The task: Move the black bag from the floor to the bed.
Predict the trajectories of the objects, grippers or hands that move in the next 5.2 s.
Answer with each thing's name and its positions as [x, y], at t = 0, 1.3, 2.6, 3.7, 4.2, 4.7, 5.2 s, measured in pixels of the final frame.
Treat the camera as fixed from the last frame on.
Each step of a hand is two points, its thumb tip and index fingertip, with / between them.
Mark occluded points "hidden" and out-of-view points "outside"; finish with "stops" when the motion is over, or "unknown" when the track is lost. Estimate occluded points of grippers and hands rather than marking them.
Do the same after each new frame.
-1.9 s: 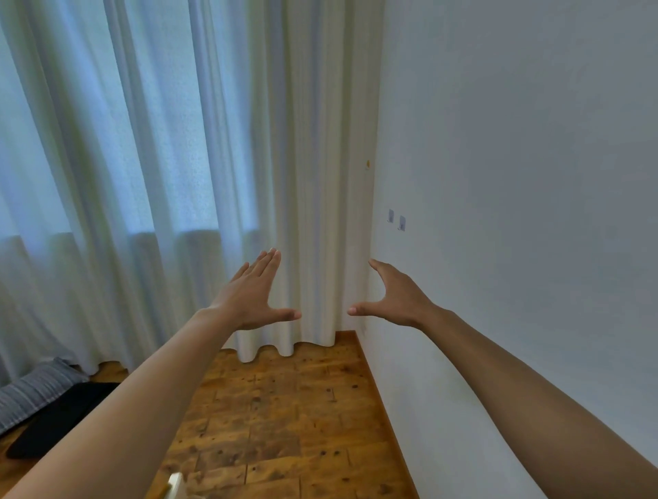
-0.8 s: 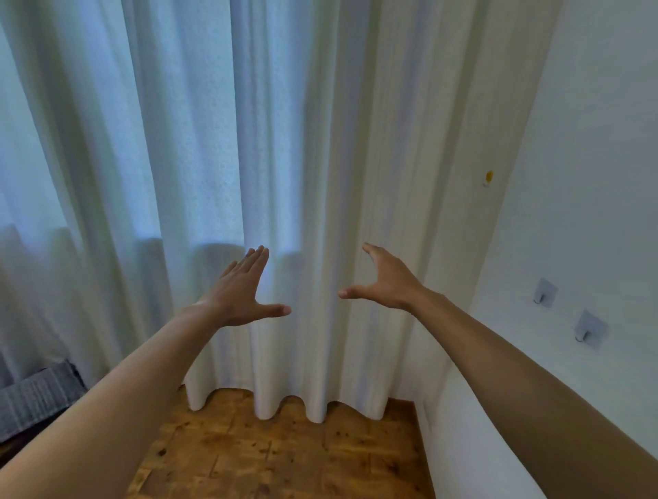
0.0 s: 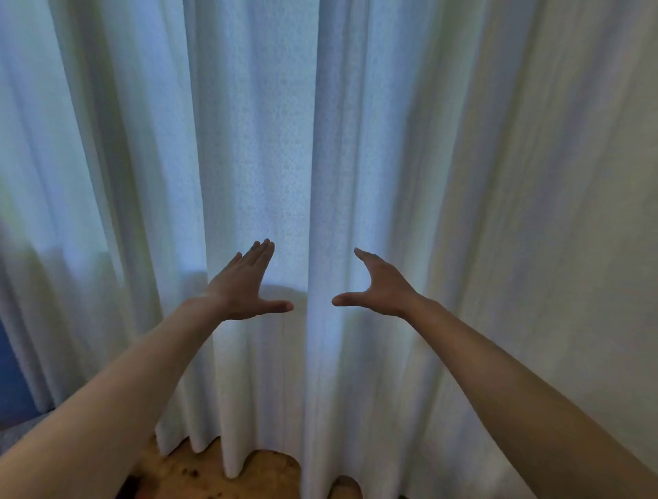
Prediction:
left hand: [296, 305]/[270, 237] [141, 261]/[81, 227] outside outside outside outside outside
right hand: [331, 301]/[356, 246] [165, 253]/[163, 219] outside [61, 481]/[81, 466] [80, 470]/[104, 475] outside/[12, 438] outside

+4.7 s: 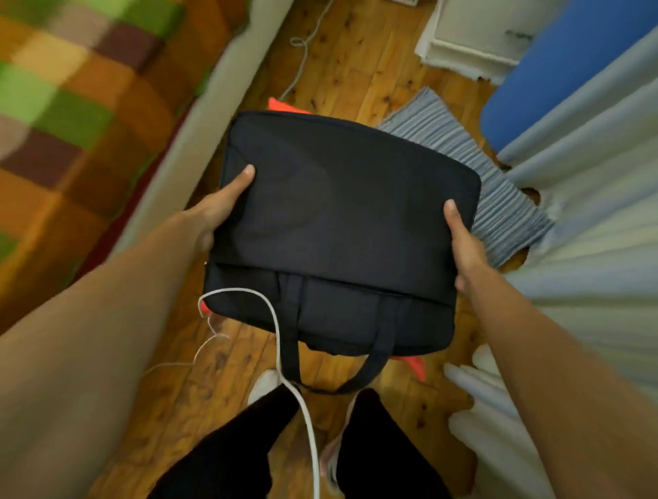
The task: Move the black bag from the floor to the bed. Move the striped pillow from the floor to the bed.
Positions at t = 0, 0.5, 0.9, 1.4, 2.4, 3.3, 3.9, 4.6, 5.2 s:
black bag stacked with an orange bag: [339, 235] [72, 93] outside outside hidden hidden hidden outside outside
blue and white striped pillow: [475, 180] [475, 180] [475, 180] [475, 180] [475, 180] [426, 215] [428, 202] [295, 0] outside
left hand: [259, 162]/[265, 192] outside outside outside outside [428, 124]/[394, 126] [414, 133]/[379, 157] outside outside
right hand: [443, 195]/[436, 224] outside/[224, 49] outside/[24, 4] outside/[21, 2] outside/[514, 3] [491, 125]/[493, 134] [471, 117]/[474, 138] outside outside

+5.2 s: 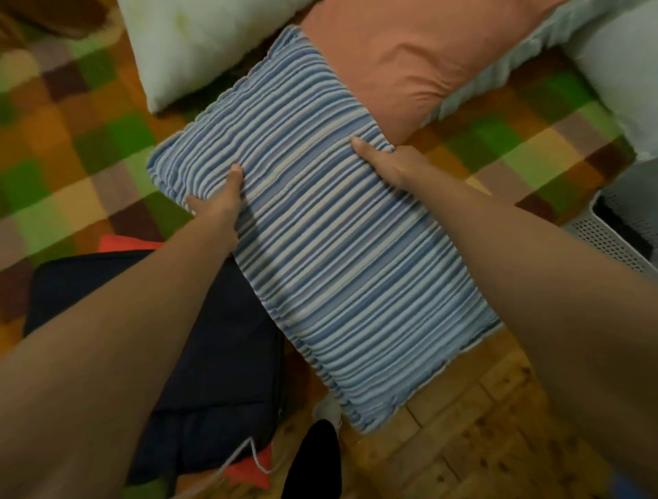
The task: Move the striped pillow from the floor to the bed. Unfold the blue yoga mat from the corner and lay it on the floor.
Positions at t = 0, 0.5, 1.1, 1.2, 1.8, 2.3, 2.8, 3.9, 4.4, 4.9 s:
blue and white striped pillow: [321, 231] [310, 223] [393, 241] stops
left hand: [241, 161]/[193, 198] [242, 188]/[207, 217] [445, 187]/[385, 164] [536, 215]/[463, 189] unknown
right hand: [349, 134]/[385, 159] [309, 134]/[336, 150] [500, 180]/[531, 168] [594, 225]/[621, 207] unknown

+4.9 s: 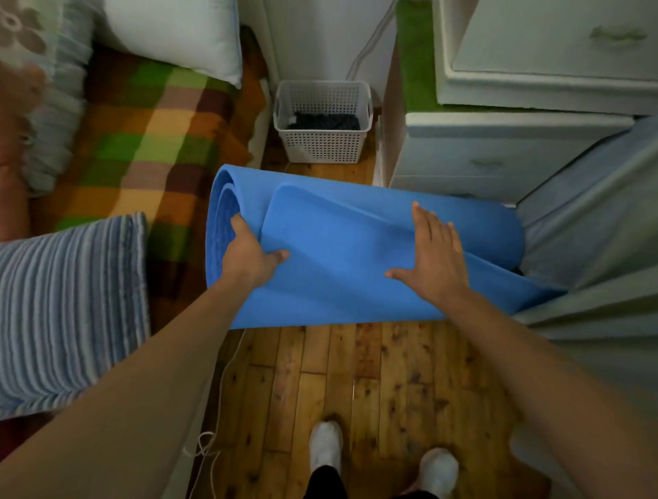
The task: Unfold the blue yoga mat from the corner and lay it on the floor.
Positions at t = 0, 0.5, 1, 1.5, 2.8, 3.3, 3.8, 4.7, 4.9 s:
blue yoga mat: [365, 257] [348, 275] [342, 286] [382, 281] [394, 262] [401, 318] [399, 450] outside outside
left hand: [284, 247]/[250, 217] [242, 268]/[212, 249] [233, 256]/[221, 266] [278, 260]/[268, 263] [393, 288]/[392, 277] [384, 379]/[388, 367] outside outside outside
right hand: [384, 271]/[417, 204] [400, 297]/[407, 291] [374, 269]/[396, 253] [393, 271]/[424, 268] [420, 296]/[422, 288] [431, 384]/[424, 370] outside outside outside

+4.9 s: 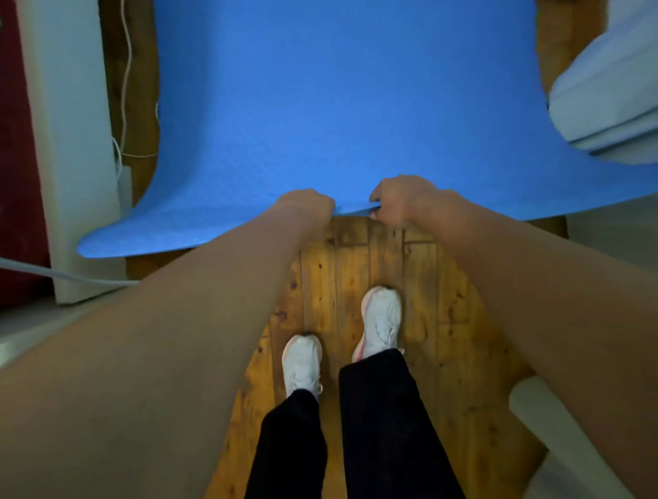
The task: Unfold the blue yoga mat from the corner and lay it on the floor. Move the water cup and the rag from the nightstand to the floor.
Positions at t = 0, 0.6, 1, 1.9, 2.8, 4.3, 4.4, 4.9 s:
blue yoga mat: [350, 98] [359, 241] [357, 303] [346, 285] [334, 268] [341, 6] stops
left hand: [320, 222]/[324, 211] [331, 350]/[336, 330] [327, 406]/[335, 379] [343, 393]/[342, 355] [326, 352]/[321, 309] unknown
right hand: [371, 210]/[373, 203] [376, 337]/[375, 323] [370, 398]/[366, 376] [359, 400]/[359, 367] [332, 344]/[334, 303] unknown

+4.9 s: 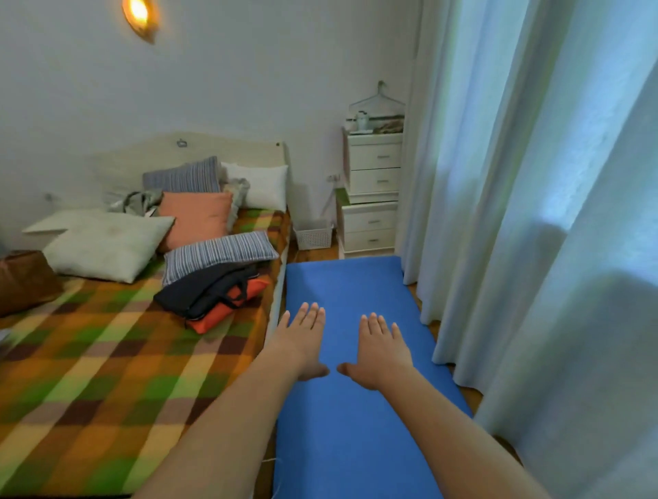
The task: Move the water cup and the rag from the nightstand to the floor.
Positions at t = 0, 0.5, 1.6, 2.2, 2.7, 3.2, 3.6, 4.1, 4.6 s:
left hand: [331, 361]/[322, 302] [320, 335]/[315, 280] [325, 191]/[316, 170] [317, 167]/[314, 152] [333, 151]/[330, 138] [349, 132]/[345, 120] [357, 116]/[352, 107] [365, 117]/[358, 107] [369, 117]/[363, 109]
right hand: [338, 359]/[366, 308] [327, 319]/[354, 275] [351, 188]/[362, 169] [326, 163]/[335, 149] [338, 147]/[346, 135] [351, 134]/[360, 124] [357, 129]/[366, 120] [360, 126]/[371, 120] [369, 127]/[379, 122]

